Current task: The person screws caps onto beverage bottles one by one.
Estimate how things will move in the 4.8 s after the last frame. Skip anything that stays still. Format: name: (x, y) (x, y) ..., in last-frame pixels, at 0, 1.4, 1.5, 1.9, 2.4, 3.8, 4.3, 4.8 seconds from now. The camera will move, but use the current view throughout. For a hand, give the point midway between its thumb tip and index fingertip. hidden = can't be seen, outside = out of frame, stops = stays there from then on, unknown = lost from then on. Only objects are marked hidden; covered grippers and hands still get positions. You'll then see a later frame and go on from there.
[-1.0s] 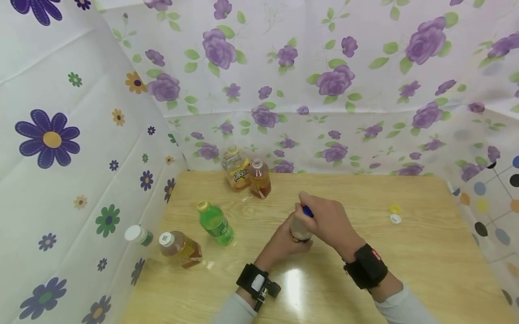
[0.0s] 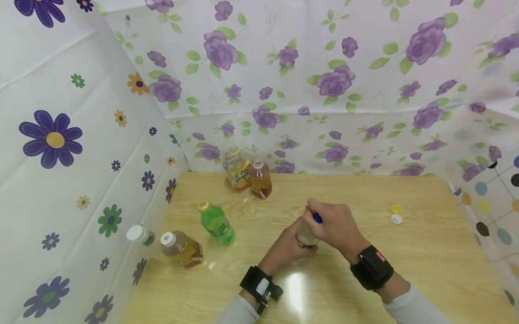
clear bottle with blue cap: (307, 233) (306, 234) (305, 235) (305, 233) (298, 230) (245, 220) (246, 222) (241, 226)
left hand: (313, 231) (310, 233) (308, 232) (308, 232) (303, 228) (251, 214) (249, 220) (245, 223)
right hand: (308, 213) (301, 215) (300, 215) (300, 217) (297, 219) (319, 233) (352, 238) (367, 235)

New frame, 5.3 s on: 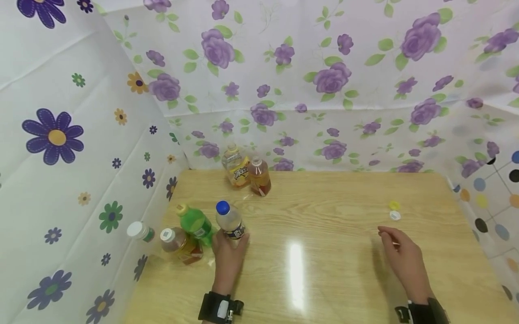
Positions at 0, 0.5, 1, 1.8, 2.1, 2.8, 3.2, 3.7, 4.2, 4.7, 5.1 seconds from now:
clear bottle with blue cap: (230, 222) (222, 220) stops
amber tea bottle: (259, 177) (259, 177) (259, 177) (259, 177) (259, 177) (260, 175) (263, 181) (269, 187) (285, 199) (301, 209) (309, 215)
white bottle cap: (395, 215) (395, 215) (395, 215) (395, 215) (395, 215) (388, 215) (389, 220) (390, 227) (392, 227) (359, 211) (323, 198)
left hand: (234, 229) (233, 240) (249, 241) (256, 197) (253, 181) (256, 172) (259, 177) (266, 185) (282, 197) (298, 209) (307, 213)
right hand: (375, 227) (380, 225) (384, 222) (383, 217) (379, 216) (379, 219) (377, 221) (381, 223) (381, 222) (348, 209) (319, 198)

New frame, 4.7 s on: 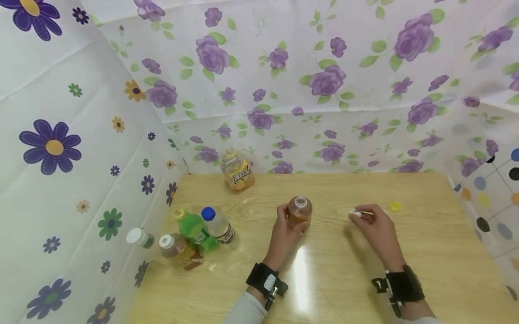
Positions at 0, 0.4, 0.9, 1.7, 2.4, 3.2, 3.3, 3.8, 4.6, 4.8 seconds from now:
amber tea bottle: (299, 212) (308, 217) (306, 217) (306, 219) (305, 220) (302, 223) stops
white bottle cap: (357, 213) (320, 201) (309, 204) (308, 207) (308, 207) (305, 211) stops
left hand: (297, 211) (306, 216) (305, 216) (304, 218) (303, 219) (300, 222) stops
right hand: (347, 210) (317, 200) (305, 202) (304, 205) (301, 210) (296, 212) (295, 209) (296, 213) stops

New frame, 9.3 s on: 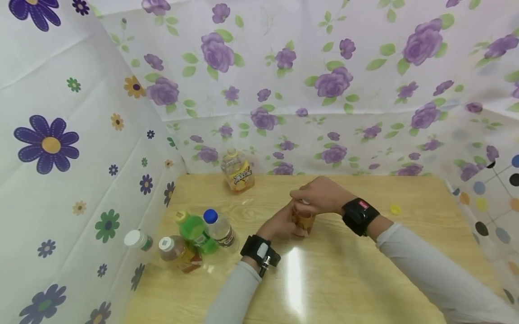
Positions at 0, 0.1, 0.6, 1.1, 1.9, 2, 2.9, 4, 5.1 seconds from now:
amber tea bottle: (303, 218) (303, 218) (303, 221) (302, 234) (300, 231) (301, 229) (298, 232) (312, 230) (320, 237)
white bottle cap: (305, 202) hidden hidden hidden (302, 215) (303, 214) (299, 218) (327, 217) (338, 223)
left hand: (304, 214) (303, 215) (303, 218) (302, 233) (300, 229) (301, 228) (298, 229) (309, 231) (315, 239)
right hand: (296, 201) (294, 201) (296, 203) (292, 218) (293, 214) (295, 211) (290, 218) (316, 214) (328, 219)

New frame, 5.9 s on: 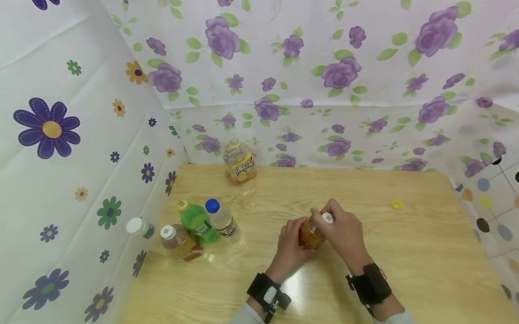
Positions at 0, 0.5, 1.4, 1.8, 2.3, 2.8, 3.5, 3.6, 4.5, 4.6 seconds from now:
clear bottle with blue cap: (221, 219) (221, 219) (221, 219) (221, 219) (210, 221) (202, 229) (197, 233) stops
amber tea bottle: (313, 232) (302, 235) (272, 220) (256, 214) (243, 213) (240, 215) (241, 215) (241, 215) (224, 208) (224, 207)
white bottle cap: (327, 218) (308, 222) (271, 207) (253, 201) (238, 200) (235, 202) (235, 203) (235, 203) (217, 195) (216, 194)
green soda bottle with yellow cap: (197, 221) (197, 221) (197, 221) (197, 221) (185, 213) (182, 209) stops
left hand: (310, 233) (303, 233) (271, 218) (255, 213) (242, 214) (237, 224) (267, 235) (270, 229) (249, 189) (245, 183)
right hand: (313, 215) (299, 219) (314, 232) (323, 237) (338, 241) (362, 231) (375, 224) (378, 222) (386, 204) (386, 202)

